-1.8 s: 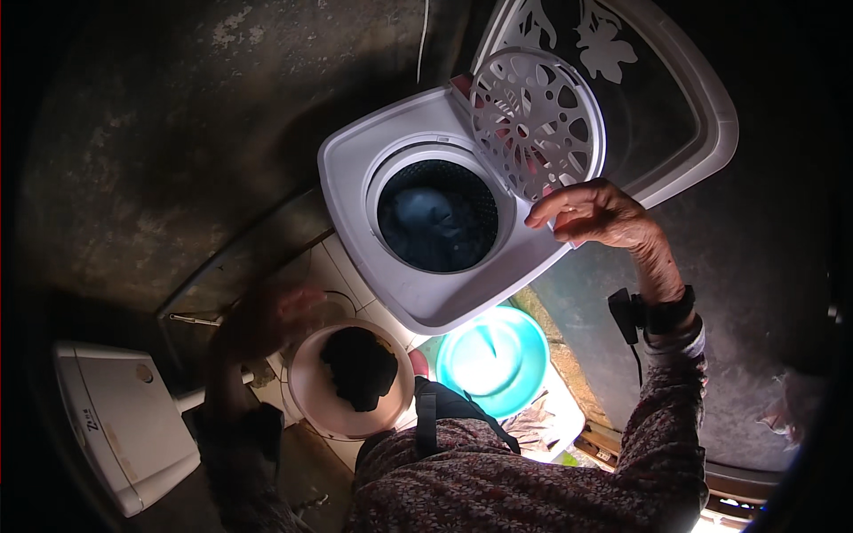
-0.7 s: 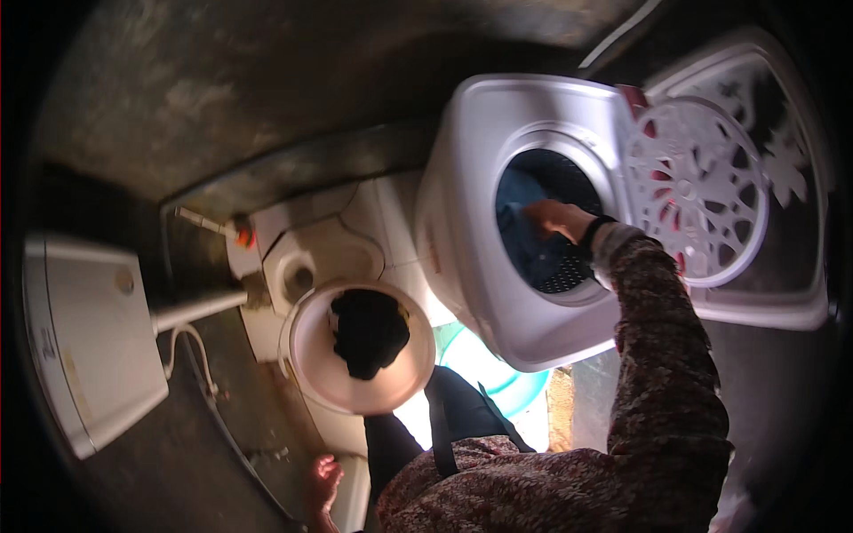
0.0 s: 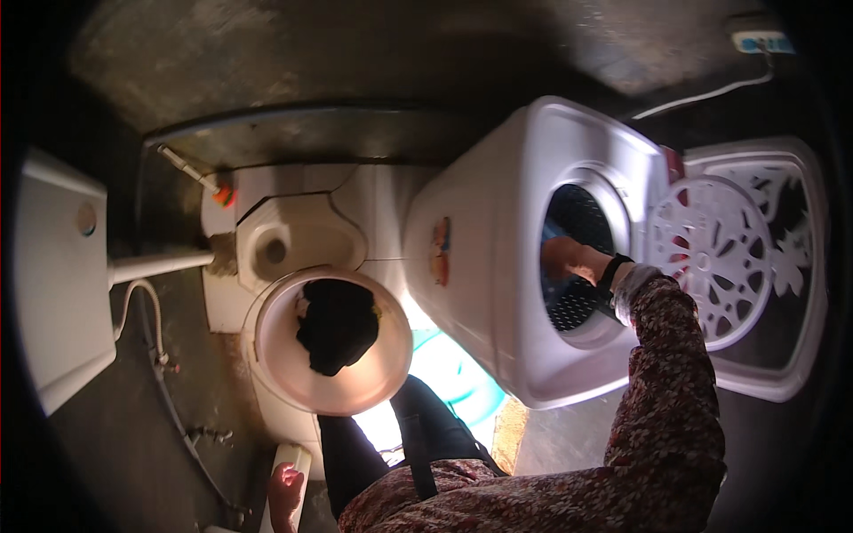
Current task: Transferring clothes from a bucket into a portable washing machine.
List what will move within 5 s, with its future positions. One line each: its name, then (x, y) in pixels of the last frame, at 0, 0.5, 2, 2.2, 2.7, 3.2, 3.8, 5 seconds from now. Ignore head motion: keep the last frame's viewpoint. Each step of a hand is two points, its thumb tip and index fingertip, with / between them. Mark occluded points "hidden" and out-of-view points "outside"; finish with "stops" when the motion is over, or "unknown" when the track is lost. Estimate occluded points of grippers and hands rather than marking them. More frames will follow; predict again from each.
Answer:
blue garment: (550, 243) (561, 258) (546, 276) (554, 268) (547, 253) (543, 267) (548, 247) hidden
left hand: (302, 476)/(292, 465) (295, 440)/(286, 426) (305, 458)/(297, 448) (305, 448)/(299, 438) (303, 440)/(297, 429) (308, 449)/(302, 443) (306, 441)/(301, 434) (309, 439)/(303, 432)
right hand: (554, 269)/(552, 267) (598, 286)/(579, 264) (535, 244)/(535, 234) (556, 250)/(544, 233) (550, 238)/(538, 216) (503, 262)/(492, 248) (505, 287)/(496, 272) (533, 258)/(528, 250)

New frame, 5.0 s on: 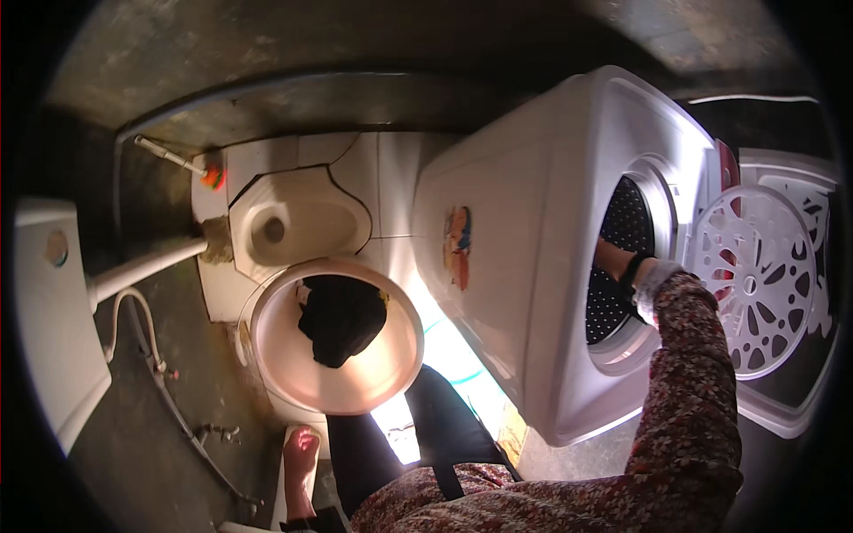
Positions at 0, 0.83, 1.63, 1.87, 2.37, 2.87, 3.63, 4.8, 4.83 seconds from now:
black trousers: (343, 317) (343, 317) (346, 315) (341, 311) (328, 359) (267, 500) outside hidden hidden
left hand: (315, 440)/(308, 432) (328, 372)/(314, 356) (340, 350)/(320, 335) (350, 358)/(341, 350) (331, 421)/(324, 397) outside/(208, 494) outside unknown
right hand: (554, 244)/(549, 235) (610, 293)/(606, 287) (552, 452)/(631, 377) (536, 448)/(611, 370) (527, 435)/(575, 365) (518, 418)/(553, 387) unknown

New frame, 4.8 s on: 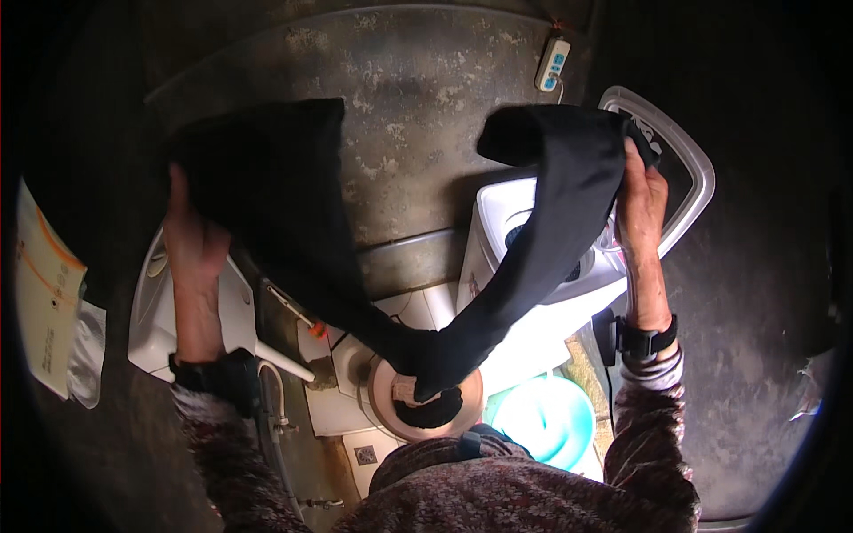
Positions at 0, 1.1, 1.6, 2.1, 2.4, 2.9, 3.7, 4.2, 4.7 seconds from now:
black trousers: (424, 349) (414, 236) (389, 248) (399, 221) (460, 172) (585, 137) (559, 170) (541, 260) (559, 252)
left hand: (191, 163)/(229, 142) (548, 8)/outside (525, 57)/outside (457, 334)/(378, 277) (478, 303)/(402, 241) (601, 137)/(524, 78) (536, 223)/(530, 213) (530, 254)/(527, 256) (530, 246)/(521, 258)
right hand: (613, 143)/(589, 175) (436, 99)/(422, 99) (357, 48)/(350, 51) outside/(428, 4) outside (609, 31)/(596, 34) (578, 89)/(571, 95) (554, 231)/(551, 230) (583, 293)/(581, 285)

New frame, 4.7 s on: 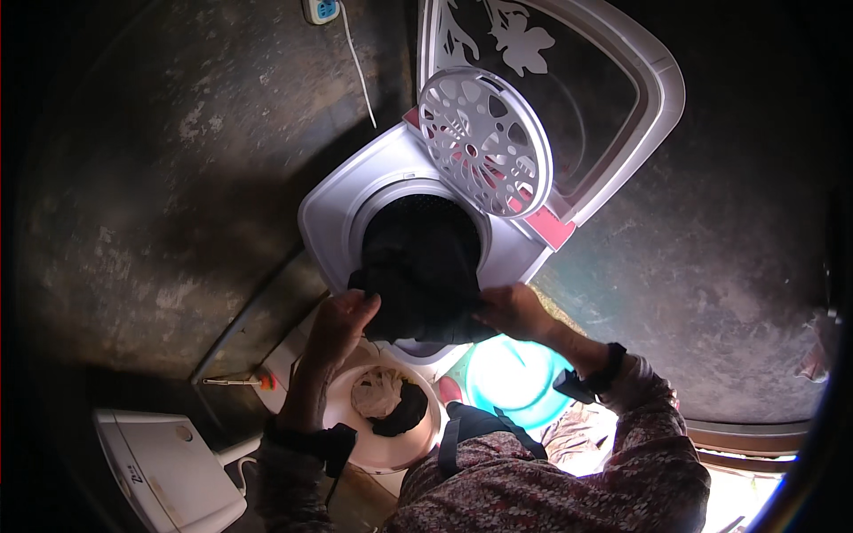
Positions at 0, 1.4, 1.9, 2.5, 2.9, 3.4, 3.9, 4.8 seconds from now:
black trousers: (420, 273) (402, 219) (403, 245) (408, 243) (406, 236) (404, 252) (405, 252) (401, 245)
left hand: (369, 295)/(369, 308) (346, 203)/(346, 178) (353, 269)/(350, 263) (353, 248)/(360, 240) (356, 209)/(362, 199) (349, 277)/(348, 262) (369, 407)/(365, 399) (385, 453)/(374, 445)
right hand: (480, 315)/(476, 296) (473, 186)/(471, 178) (452, 265)/(449, 258) (460, 232)/(455, 222) (458, 190)/(455, 181) (448, 290)/(449, 280) (435, 290)/(388, 268) (438, 297)/(402, 293)

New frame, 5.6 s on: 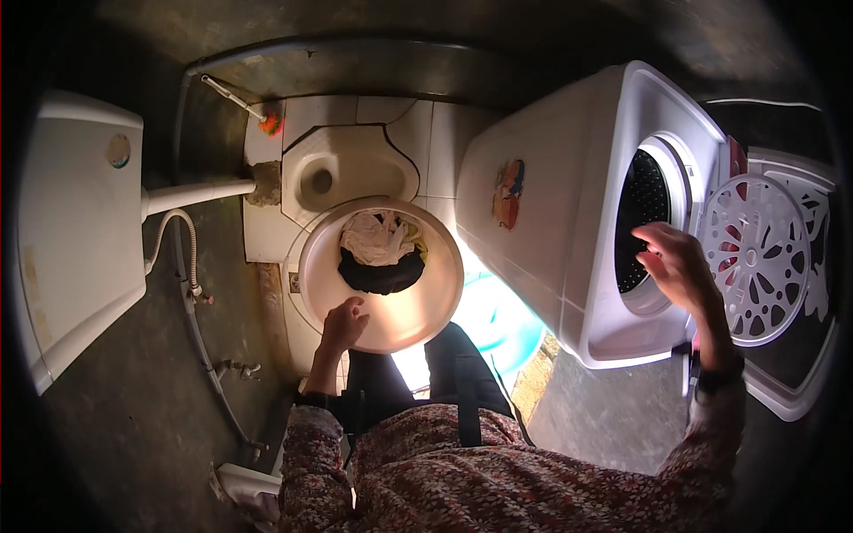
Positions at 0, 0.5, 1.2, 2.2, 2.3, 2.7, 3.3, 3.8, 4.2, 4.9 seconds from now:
small pale cloth: (384, 239) (384, 239) (384, 239) (390, 248) (386, 250) (360, 292) (363, 292) (349, 310) (348, 308) (352, 318)
pale cloth with straps: (364, 239) (364, 239) (364, 239) (364, 239) (364, 239) (364, 239) (377, 247) (370, 242) (362, 311) (366, 326)
left hand: (367, 318)/(360, 303) (354, 330)/(347, 315) (372, 351)/(367, 339) (374, 340)/(371, 328) (373, 343)/(370, 329) (355, 317)/(366, 312) (354, 337)/(358, 324) (354, 334)/(348, 323) (337, 319)/(355, 314) (361, 350)/(352, 335)
right hand: (642, 259)/(635, 235) (411, 332)/(409, 312) (391, 272)/(393, 247) (411, 259)/(411, 248) (410, 265)/(411, 263) (369, 341)/(370, 346) (392, 232)/(403, 228) (378, 267)/(382, 264) (362, 364)/(360, 360) (385, 277)/(381, 268)

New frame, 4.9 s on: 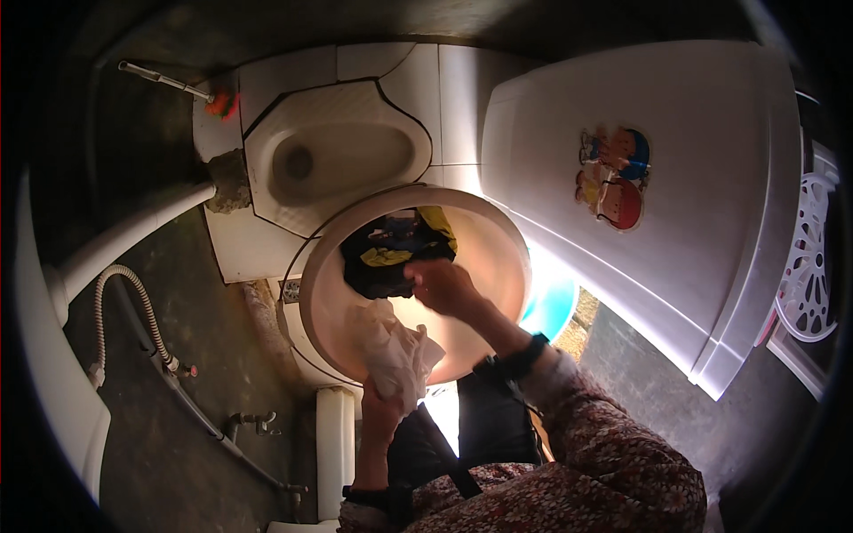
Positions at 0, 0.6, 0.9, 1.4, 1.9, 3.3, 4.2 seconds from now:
small pale cloth: (382, 349) (384, 345) (383, 342) (376, 350) (369, 358) (345, 394) hidden
pale cloth with straps: (405, 357) (397, 345) (400, 347) (421, 342) (418, 364) hidden hidden
small navy cloth: (392, 233) (385, 242) (392, 256) (378, 336) (398, 362) (377, 412) (371, 431)
black and yellow garment: (393, 263) (393, 263) (393, 263) (393, 263) (399, 251) (476, 405) (502, 479)
left hand: (404, 388)/(385, 367) (408, 391)/(387, 366) (404, 381)/(387, 359) (374, 383)/(378, 365) (396, 413)/(378, 392) (378, 430)/(360, 404) (374, 432)/(358, 404)
right hand: (419, 290)/(411, 277) (409, 242)/(408, 226) (425, 276)/(426, 275) (399, 408)/(397, 407) (417, 284)/(412, 278) (525, 384)/(508, 355) (577, 440)/(568, 427)

